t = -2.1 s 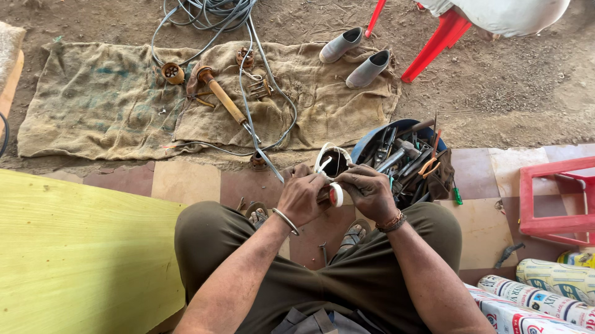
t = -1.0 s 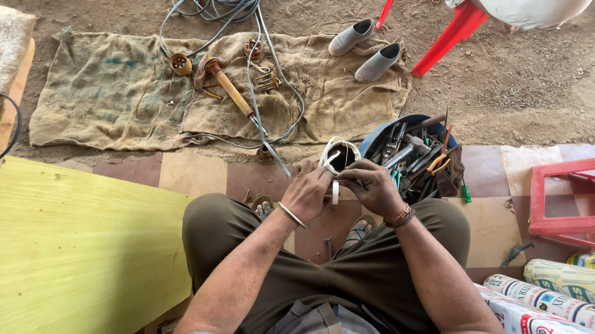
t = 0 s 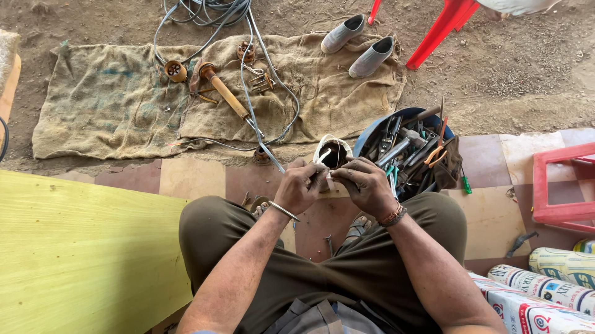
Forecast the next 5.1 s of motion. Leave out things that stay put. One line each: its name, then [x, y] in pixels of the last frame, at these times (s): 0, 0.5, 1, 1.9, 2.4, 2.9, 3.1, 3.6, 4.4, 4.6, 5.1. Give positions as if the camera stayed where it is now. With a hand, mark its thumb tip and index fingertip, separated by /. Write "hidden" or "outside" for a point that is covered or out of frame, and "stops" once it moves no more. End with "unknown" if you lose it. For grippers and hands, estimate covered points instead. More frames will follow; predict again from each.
white tape roll with red core: [330, 183] [327, 187] [323, 160] [334, 181] [331, 175] [333, 183] [335, 176] [335, 170] [331, 168] [331, 154] [327, 157]
left hand: [325, 175]/[327, 171] [318, 179]/[322, 178] [313, 179]/[316, 177] [322, 181]/[329, 174] [322, 179]/[326, 171] [327, 177]/[327, 174] [320, 180]/[327, 172] [324, 180]/[327, 174] [320, 176]/[323, 170] [319, 177]/[324, 171] [324, 173]/[323, 172]
right hand: [338, 180]/[335, 173] [336, 180]/[336, 174] [323, 168]/[326, 166] [327, 202]/[329, 182] [334, 164]/[339, 175] [329, 196]/[334, 186] [328, 195]/[330, 177] [333, 159]/[341, 171] [327, 182]/[326, 171] [327, 159]/[328, 162] [337, 175]/[341, 173]

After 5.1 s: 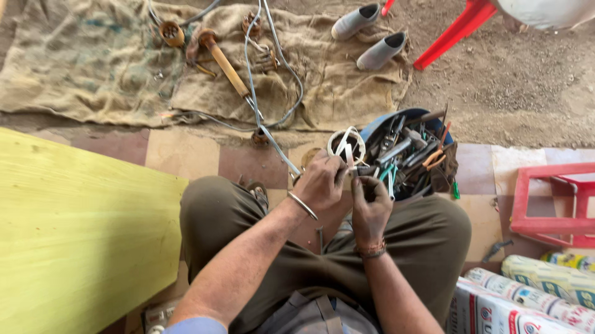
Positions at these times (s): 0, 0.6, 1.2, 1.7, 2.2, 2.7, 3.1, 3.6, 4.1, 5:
white tape roll with red core: [350, 156] [346, 157] [350, 176] [353, 156] [352, 177] [350, 171] [352, 171] [350, 164] [349, 168] [348, 162]
right hand: [358, 176]/[361, 174] [346, 170]/[347, 158] [349, 184]/[347, 182] [351, 156]/[353, 153] unknown

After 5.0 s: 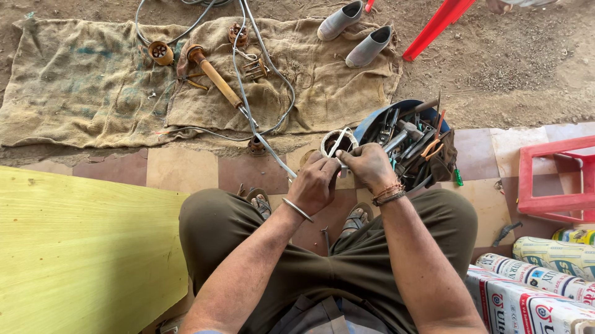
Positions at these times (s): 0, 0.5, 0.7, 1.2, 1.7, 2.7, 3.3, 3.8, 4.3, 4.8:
right hand: [337, 150]/[347, 166] [340, 181]/[347, 173] [343, 186]/[346, 175] [335, 148]/[346, 159] [347, 170]/[350, 167] [348, 151]/[356, 155] [339, 184]/[340, 176] [341, 150]/[349, 158] [338, 167]/[340, 156] [345, 183]/[345, 174]

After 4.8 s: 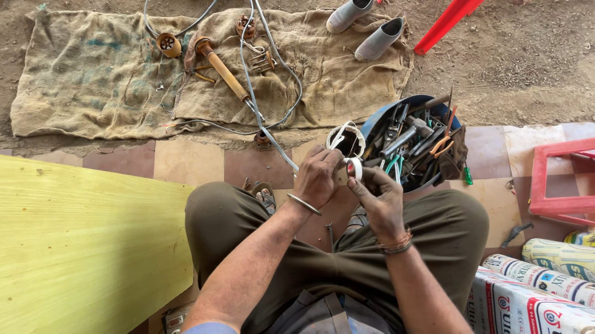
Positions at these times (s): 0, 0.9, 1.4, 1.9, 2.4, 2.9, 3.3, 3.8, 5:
white tape roll with red core: [354, 169] [348, 155] [348, 170] [347, 156] [349, 158] [352, 170] [352, 159] [352, 155] [347, 168]
right hand: [350, 180]/[350, 171] [345, 165]/[351, 151] [345, 174]/[345, 171] [344, 146]/[352, 159] [348, 168]/[355, 159] [349, 183]/[348, 172] [348, 146]/[352, 158] [354, 168]/[358, 158] [347, 148]/[357, 165]

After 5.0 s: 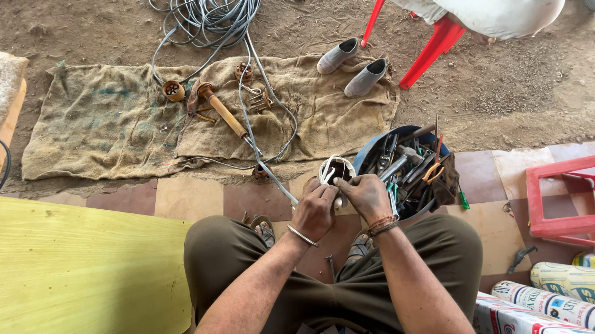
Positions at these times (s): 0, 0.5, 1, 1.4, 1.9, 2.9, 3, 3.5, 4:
white tape roll with red core: [338, 199] [342, 197] [342, 182] [338, 198] [345, 195] [338, 197] [338, 197] [339, 187] [338, 195]
right hand: [336, 179]/[347, 195] [340, 206]/[346, 195] [340, 192]/[339, 183] [336, 180]/[345, 188] [340, 204]/[344, 197] [351, 176]/[355, 183] [353, 187]/[356, 188] [335, 202]/[337, 190] [333, 178]/[345, 189]

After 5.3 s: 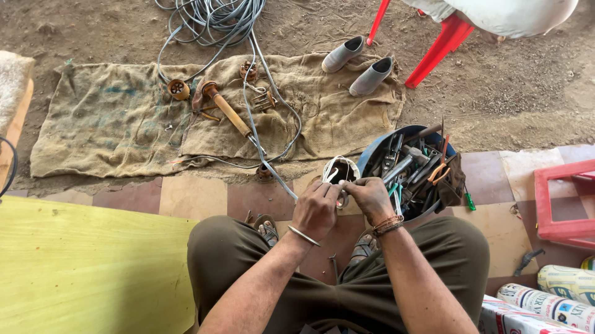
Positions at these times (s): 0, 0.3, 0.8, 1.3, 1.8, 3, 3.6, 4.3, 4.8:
white tape roll with red core: [342, 196] [343, 197] [349, 199] [338, 179] [347, 201] hidden [347, 190] [346, 171] [351, 186]
left hand: [336, 195]/[339, 186] [335, 194]/[340, 187] [334, 199]/[338, 193] [335, 199]/[339, 188] [338, 194]/[341, 190] [335, 187]/[337, 171] [338, 185]/[342, 179] [337, 188]/[338, 185] [344, 186]/[345, 177]
right hand: [340, 176]/[342, 189] [358, 192]/[358, 191] [344, 212]/[344, 201] [333, 172]/[343, 189] [341, 207]/[345, 200] [341, 163]/[343, 170] [342, 194]/[343, 184] [344, 168]/[345, 173] [354, 165]/[351, 175]

